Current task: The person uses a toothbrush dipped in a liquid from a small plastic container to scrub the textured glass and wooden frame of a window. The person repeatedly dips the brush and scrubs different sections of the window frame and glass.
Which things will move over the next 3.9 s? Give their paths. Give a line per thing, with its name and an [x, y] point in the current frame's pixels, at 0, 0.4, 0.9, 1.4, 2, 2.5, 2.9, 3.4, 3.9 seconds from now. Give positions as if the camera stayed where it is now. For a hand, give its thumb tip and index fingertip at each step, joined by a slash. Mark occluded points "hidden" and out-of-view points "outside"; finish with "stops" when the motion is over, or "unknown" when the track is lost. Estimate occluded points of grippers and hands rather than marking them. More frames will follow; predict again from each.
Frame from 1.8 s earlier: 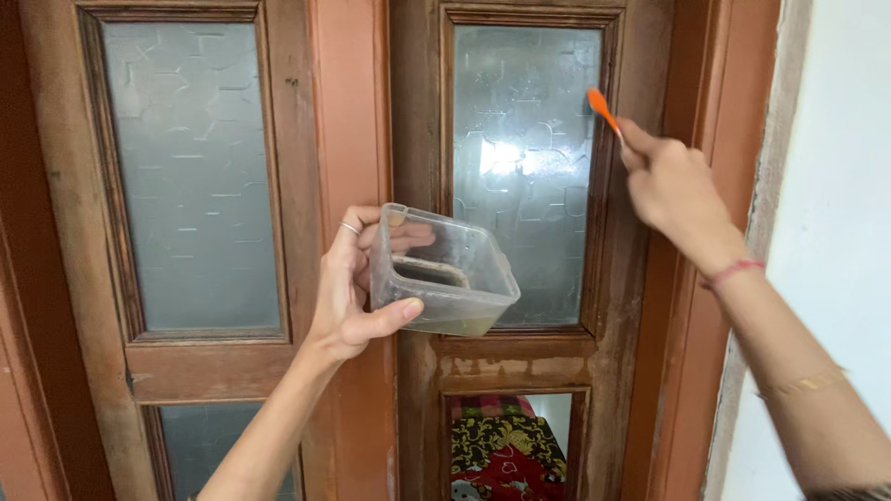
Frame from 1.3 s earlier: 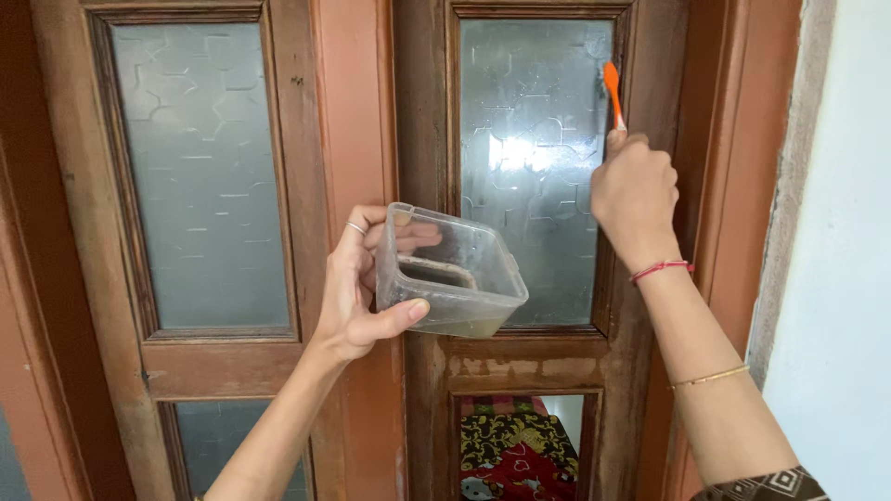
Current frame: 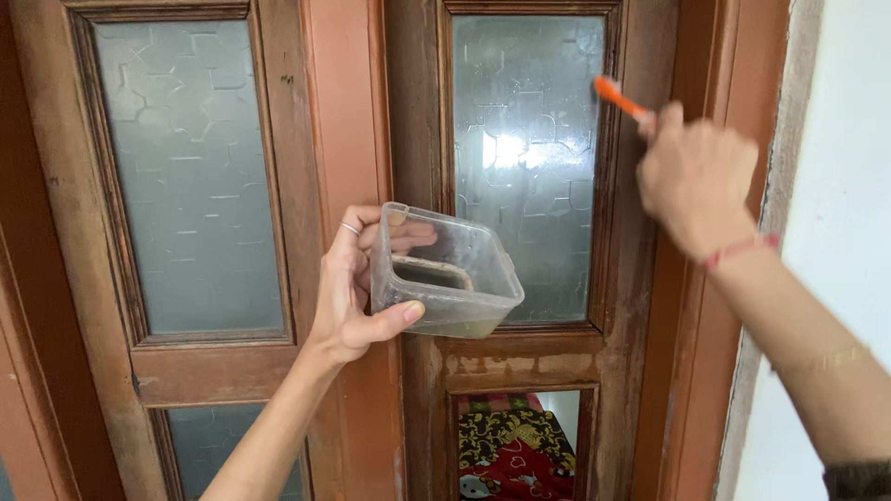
orange toothbrush: [631, 107] [631, 139] [630, 154] [647, 61] [592, 48] [577, 34] [561, 38] [546, 38] [553, 51]
right hand: [647, 124]/[675, 144] [644, 155]/[671, 170] [650, 176]/[680, 192] [673, 77]/[707, 94] [579, 59]/[563, 96] [582, 64]/[577, 89] [573, 52]/[567, 87] [547, 50]/[525, 92] [539, 67]/[517, 106]

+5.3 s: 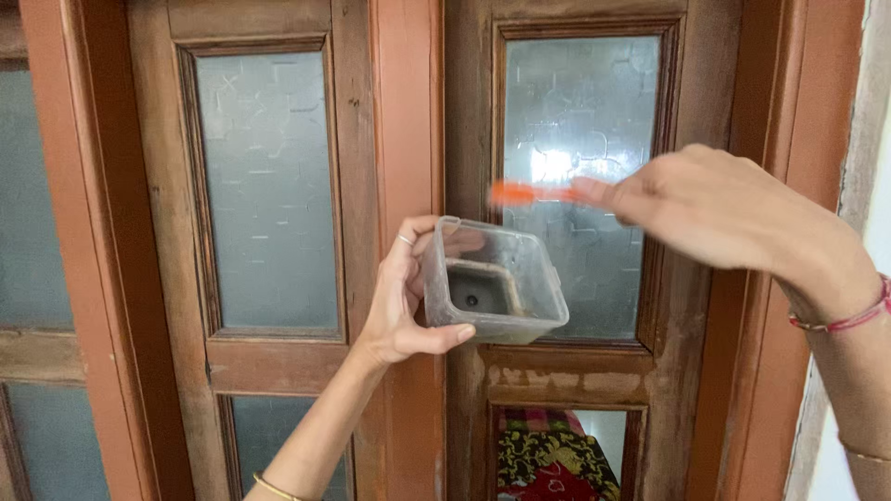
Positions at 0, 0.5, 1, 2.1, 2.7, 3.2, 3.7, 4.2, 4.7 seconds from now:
orange toothbrush: [557, 193] [552, 295] [571, 47] [565, 56] [535, 51] [536, 50] [536, 74] [533, 162] [505, 214]
clear plastic container: [493, 283] [493, 281] [496, 278] [496, 278] [497, 277] [495, 277] [495, 277] [495, 278] [476, 391]
left hand: [469, 332]/[455, 225] [470, 329]/[453, 225] [472, 322]/[454, 219] [475, 322]/[457, 221] [474, 321]/[454, 220] [472, 321]/[452, 220] [474, 321]/[451, 221] [474, 322]/[451, 221] [462, 457]/[420, 347]
right hand: [598, 197]/[677, 241] [569, 292]/[671, 286] [578, 59]/[586, 105] [590, 62]/[617, 75] [554, 53]/[581, 75] [558, 59]/[585, 77] [566, 84]/[609, 91] [562, 164]/[606, 168] [541, 224]/[570, 217]

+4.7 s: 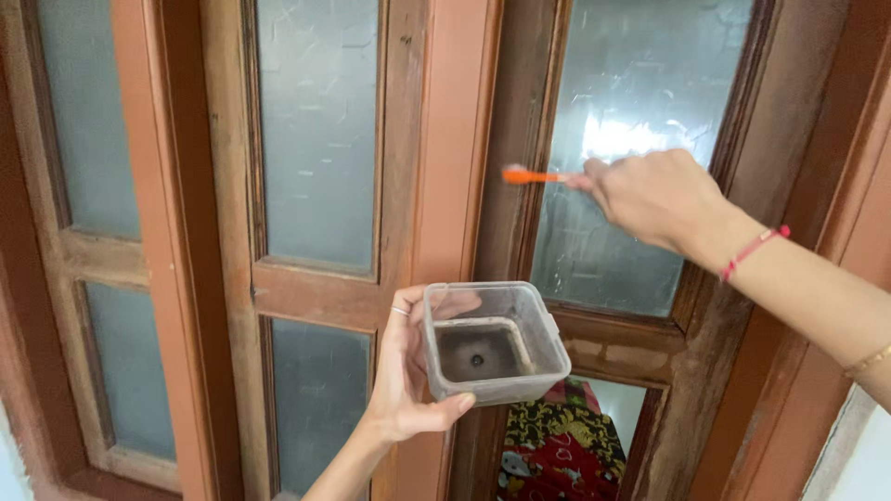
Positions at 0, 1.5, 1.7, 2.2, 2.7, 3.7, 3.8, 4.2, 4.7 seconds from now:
orange toothbrush: [547, 177] [535, 262] [547, 207] [536, 244] [529, 233] [537, 318] [529, 341] [546, 367] [593, 333]
clear plastic container: [491, 342] [467, 381] [459, 384] [433, 394] [432, 402] [433, 420] [436, 420] [447, 424] [463, 426]
left hand: [470, 398]/[443, 295] [445, 440]/[416, 334] [435, 445]/[408, 336] [412, 461]/[383, 356] [410, 469]/[381, 366] [413, 486]/[387, 381] [416, 488]/[390, 381] [429, 489]/[402, 384] [444, 490]/[417, 382]
right hand: [583, 190]/[616, 187] [569, 254]/[600, 244] [571, 234]/[608, 221] [567, 264]/[604, 260] [560, 244]/[595, 250] [556, 342]/[590, 346] [560, 358]/[595, 355] [568, 367]/[604, 362] [608, 358]/[647, 366]

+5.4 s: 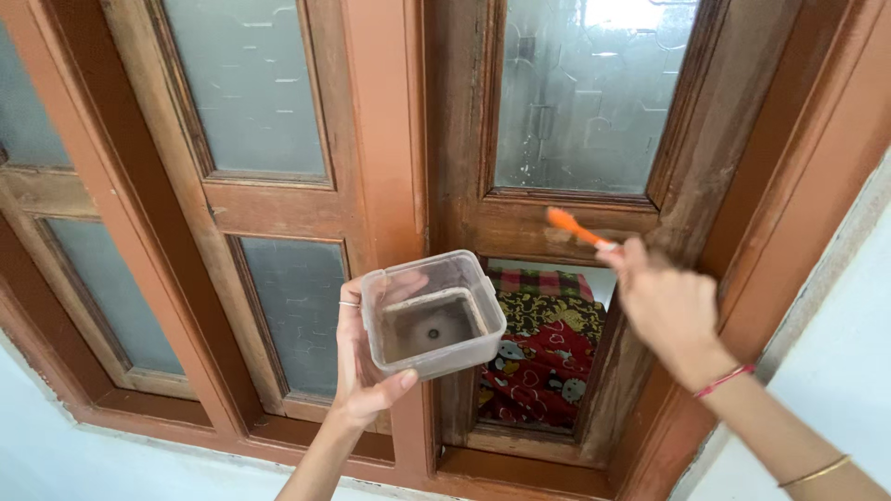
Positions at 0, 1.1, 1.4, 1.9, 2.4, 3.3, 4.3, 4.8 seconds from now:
orange toothbrush: [588, 235] [524, 425] [546, 430] [639, 272] [568, 278] [526, 465] [608, 276] [632, 271]
clear plastic container: [432, 316] [515, 422] [505, 400] [495, 386] [477, 382] [497, 428] [564, 399] [517, 393]
left hand: [413, 372]/[385, 280] [520, 474]/[491, 387] [506, 453]/[462, 365] [501, 444]/[445, 355] [479, 438]/[428, 352] [490, 497]/[470, 387] [583, 465]/[512, 373] [533, 454]/[466, 368]
right hand: [608, 264]/[638, 268] [541, 434]/[587, 461] [569, 442]/[603, 461] [623, 301]/[605, 317] [594, 302]/[590, 316] [542, 467]/outside [616, 308]/[611, 327] [625, 303]/[616, 306]

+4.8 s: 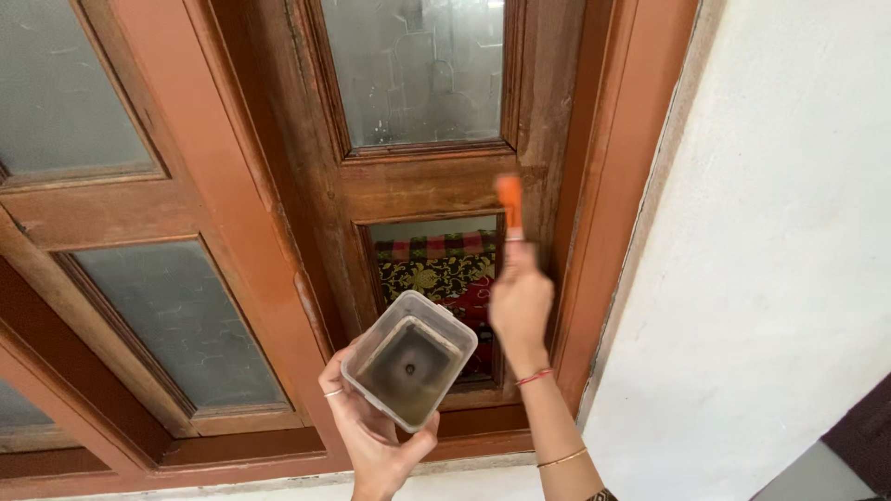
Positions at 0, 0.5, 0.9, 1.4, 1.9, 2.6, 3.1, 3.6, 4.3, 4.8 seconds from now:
orange toothbrush: [514, 218] [507, 238] [516, 274] [531, 250] [534, 265] [517, 289] [533, 302] [523, 331] [519, 261] [544, 192]
clear plastic container: [409, 359] [410, 360] [416, 360] [437, 360] [430, 364] [424, 372] [432, 379] [438, 381] [429, 375] [425, 369]
left hand: [433, 414]/[353, 346] [432, 418]/[355, 346] [434, 417]/[363, 345] [452, 416]/[387, 340] [446, 422]/[383, 348] [442, 428]/[378, 355] [447, 434]/[385, 358] [452, 433]/[393, 358] [443, 430]/[382, 352] [441, 423]/[377, 344]
right hand: [510, 250]/[506, 255] [506, 270]/[499, 274] [517, 287]/[511, 298] [524, 286]/[517, 300] [522, 300]/[516, 308] [512, 317]/[503, 333] [515, 337]/[510, 337] [517, 342]/[507, 347] [521, 289]/[514, 301] [533, 227]/[522, 243]

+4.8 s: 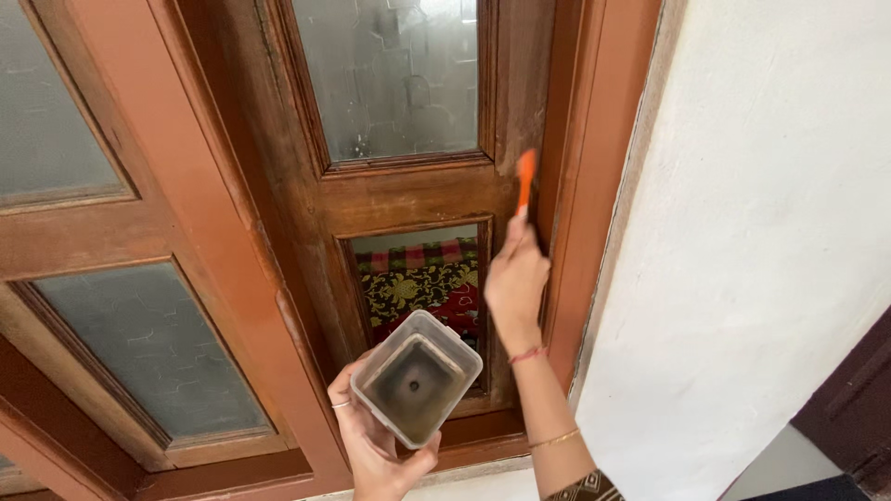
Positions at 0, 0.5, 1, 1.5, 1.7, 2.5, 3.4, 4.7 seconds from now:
orange toothbrush: [523, 196] [531, 207] [424, 409] [371, 449] [353, 372] [344, 221] [366, 363] [307, 144]
clear plastic container: [416, 379] [399, 371] [364, 425] [340, 440] [311, 436] [300, 445] [291, 464] [253, 359]
left hand: [435, 432]/[366, 356] [418, 426]/[348, 354] [383, 483]/[314, 408] outside/[285, 431] [338, 495]/[255, 434] [324, 500]/[242, 443] outside/[228, 467] [276, 425]/[173, 352]
right hand: [515, 231]/[504, 247] [512, 239]/[501, 259] [451, 420]/[477, 415] [392, 447]/[410, 437] [382, 381]/[395, 375] [372, 232]/[399, 237] [381, 362]/[403, 364] [327, 141]/[377, 144]

